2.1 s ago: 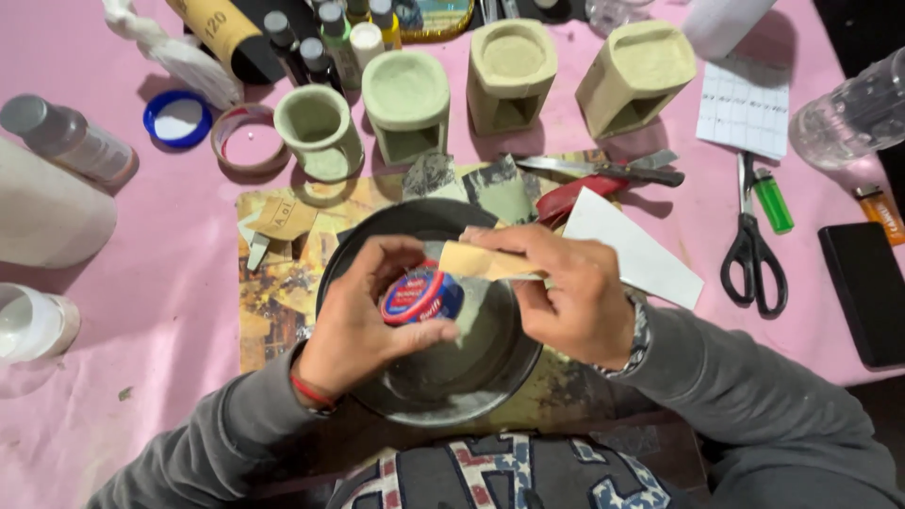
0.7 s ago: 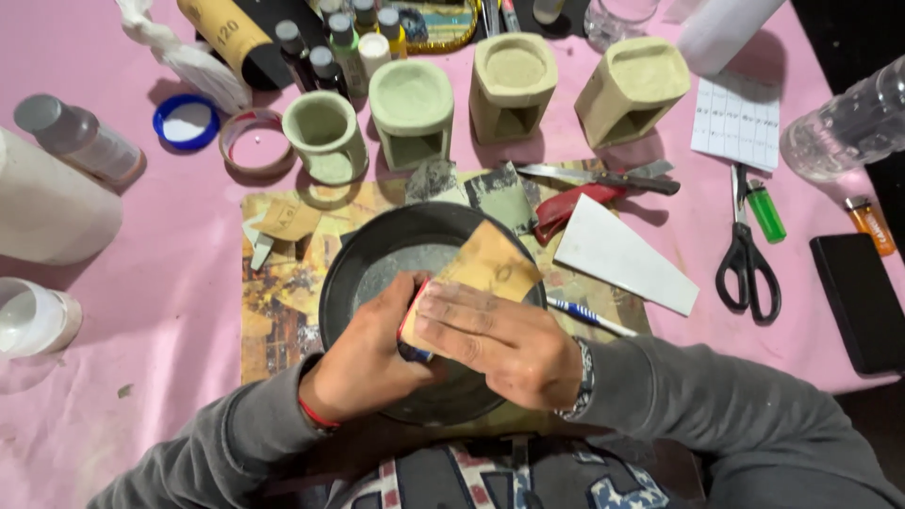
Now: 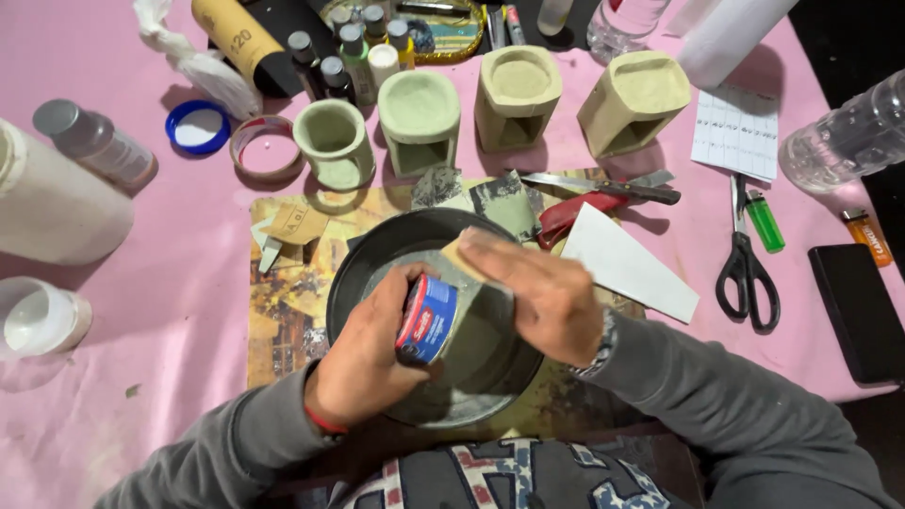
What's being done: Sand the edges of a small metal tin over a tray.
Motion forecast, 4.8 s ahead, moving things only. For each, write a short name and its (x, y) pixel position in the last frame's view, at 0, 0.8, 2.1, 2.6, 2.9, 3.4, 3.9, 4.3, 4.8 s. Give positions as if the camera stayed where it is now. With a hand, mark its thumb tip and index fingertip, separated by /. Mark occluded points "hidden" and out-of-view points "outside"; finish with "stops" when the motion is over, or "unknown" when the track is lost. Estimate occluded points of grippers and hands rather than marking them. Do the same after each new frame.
small blue and red metal tin: (427, 320) (410, 299) (441, 348) (433, 349) (430, 346) (434, 345) (444, 345) (441, 355) (439, 353)
tan piece of sandpaper: (474, 264) (509, 261) hidden hidden (488, 341) (477, 327) (467, 314) (477, 333) (498, 341)
left hand: (434, 365)/(428, 273) (398, 311)/(421, 259) (397, 354)/(435, 311) (398, 350)/(442, 309) (397, 350)/(440, 309) (408, 341)/(440, 305) (408, 349)/(436, 308) (415, 362)/(450, 306) (388, 368)/(437, 310)
right hand: (509, 282)/(462, 249) (528, 261)/(496, 228) (521, 361)/(471, 324) (499, 365)/(462, 324) (493, 377)/(449, 344) (489, 373)/(453, 346) (495, 354)/(460, 325) (501, 372)/(458, 339) (487, 352)/(485, 334)

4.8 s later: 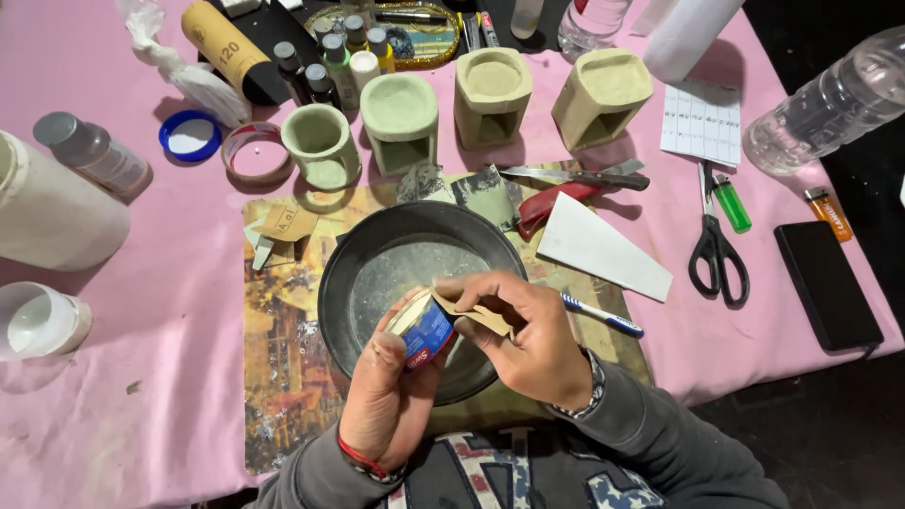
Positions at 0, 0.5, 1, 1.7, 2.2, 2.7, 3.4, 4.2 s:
tan piece of sandpaper: (475, 314) (484, 303) (452, 327) (455, 297) (462, 295) (454, 323) (450, 309) (449, 315)
left hand: (373, 341)/(419, 292) (376, 341)/(427, 296) (375, 328)/(445, 300) (382, 355)/(394, 286) (399, 342)/(405, 288) (402, 340)/(405, 288) (398, 333)/(403, 291) (377, 328)/(408, 289)
right hand: (466, 326)/(462, 307) (468, 353)/(488, 299) (446, 410)/(458, 324) (442, 327)/(446, 299) (448, 332)/(445, 306) (440, 352)/(437, 332) (433, 324)/(438, 317) (449, 347)/(433, 319)

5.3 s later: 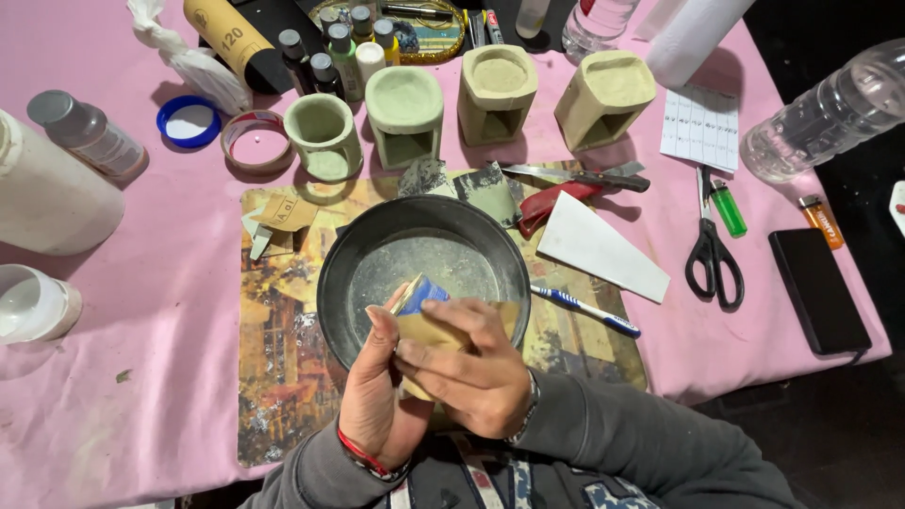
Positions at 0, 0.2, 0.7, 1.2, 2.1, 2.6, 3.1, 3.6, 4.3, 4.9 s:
small blue and red metal tin: (420, 304) (412, 314) (415, 318) (404, 313) (409, 318) (426, 315) (434, 323) (435, 325) (443, 323) (450, 326)
tan piece of sandpaper: (438, 342) (446, 317) (449, 295) (437, 316) (443, 321) (503, 291) (483, 302) (500, 279) (484, 317) (496, 314)
left hand: (367, 314)/(426, 290) (373, 308)/(423, 281) (369, 317)/(416, 281) (368, 321)/(401, 280) (386, 320)/(408, 282) (372, 322)/(424, 282) (433, 342)/(436, 286) (389, 307)/(438, 294) (403, 306)/(437, 287) (370, 297)/(408, 260)
right hand: (438, 373)/(415, 357) (438, 346)/(425, 323) (450, 324)/(433, 289) (434, 357)/(418, 316) (441, 344)/(423, 304) (507, 290)/(483, 258) (473, 310)/(455, 281) (512, 271)/(494, 263) (456, 349)/(454, 302) (463, 346)/(464, 295)

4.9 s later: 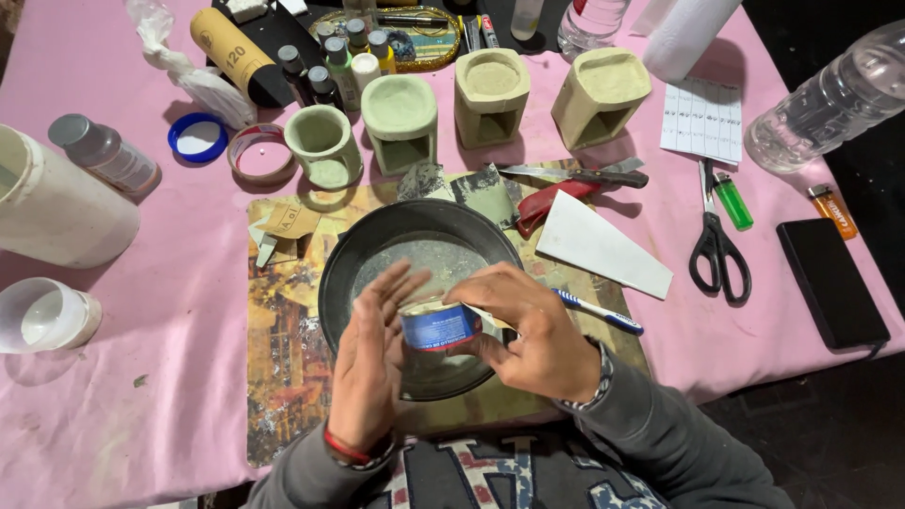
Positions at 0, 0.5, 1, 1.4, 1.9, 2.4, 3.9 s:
small blue and red metal tin: (440, 327) (433, 329) (420, 326) (423, 324) (425, 331) (439, 313) (418, 314)
tan piece of sandpaper: (485, 314) (483, 302) (448, 331) (456, 319) (446, 317) (419, 361) (497, 300)
left hand: (363, 299)/(403, 264) (460, 377)/(451, 289) (455, 355)/(429, 279) (447, 358)/(425, 278) (450, 363)/(428, 280) (460, 374)/(434, 286) (452, 357)/(428, 273)
right hand: (454, 346)/(451, 296) (458, 342)/(448, 281) (445, 347)/(444, 333) (457, 340)/(444, 328) (474, 362)/(435, 341) (455, 394)/(417, 386) (496, 282)/(477, 269)

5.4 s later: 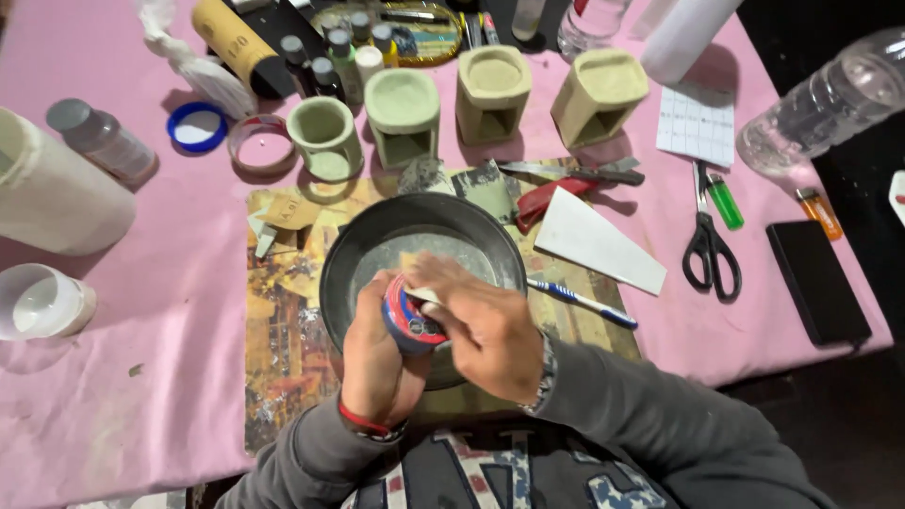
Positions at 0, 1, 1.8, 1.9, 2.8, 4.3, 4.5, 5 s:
small blue and red metal tin: (414, 312) (408, 295) (401, 308) (410, 295) hidden (403, 304) (417, 301) (422, 319)
tan piece of sandpaper: (424, 287) (441, 326) (428, 303) (409, 340) (411, 335) (514, 274) (497, 281) (438, 311)
left hand: (374, 277)/(405, 271) (370, 271)/(405, 274) (360, 276)/(396, 275) (374, 281)/(411, 280) (376, 282)/(412, 277) (410, 299)/(407, 276) (444, 322)/(416, 289) (434, 334)/(418, 275)
right hand: (452, 315)/(417, 279) (445, 347)/(403, 306) (472, 341)/(412, 302) (450, 348)/(408, 325) (452, 346)/(400, 299) (513, 265)/(496, 245) (495, 282)/(479, 256) (463, 334)/(429, 299)

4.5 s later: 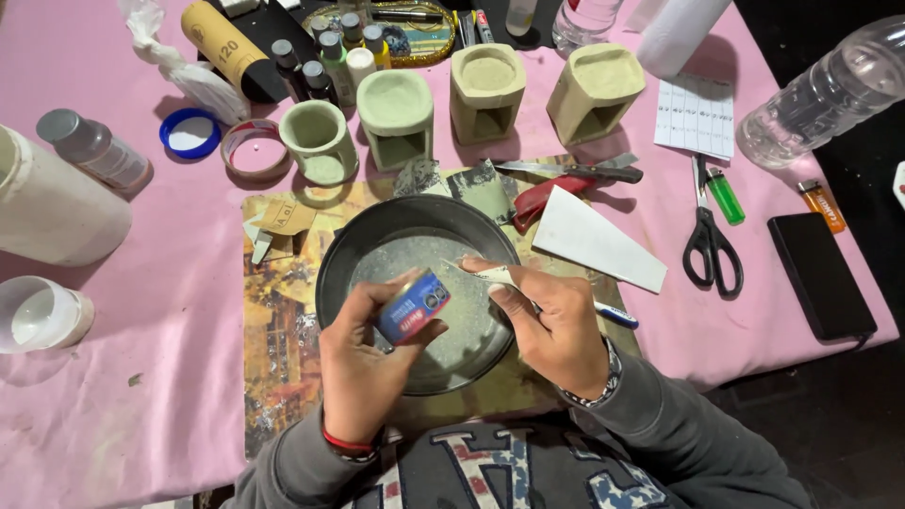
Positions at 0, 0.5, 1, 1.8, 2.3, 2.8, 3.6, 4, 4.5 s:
small blue and red metal tin: (412, 307) (417, 325) (432, 309) (432, 308) (424, 331) (428, 325) (433, 308) (427, 327) (438, 321)
tan piece of sandpaper: (491, 286) (432, 318) (434, 333) (433, 332) (447, 331) (449, 304) (436, 350) (452, 316) (484, 292)
left hand: (439, 328)/(410, 295) (430, 340)/(411, 281) (439, 338)/(417, 289) (430, 332)/(414, 280) (428, 342)/(417, 290) (430, 335)/(417, 289) (432, 331)/(422, 296) (433, 332)/(420, 291) (462, 336)/(444, 304)
right hand: (489, 287)/(472, 261) (458, 340)/(422, 307) (479, 351)/(436, 318) (475, 343)/(436, 306) (478, 341)/(443, 293) (487, 340)/(449, 295) (472, 376)/(432, 339) (487, 334)/(449, 293) (495, 272)/(488, 296)

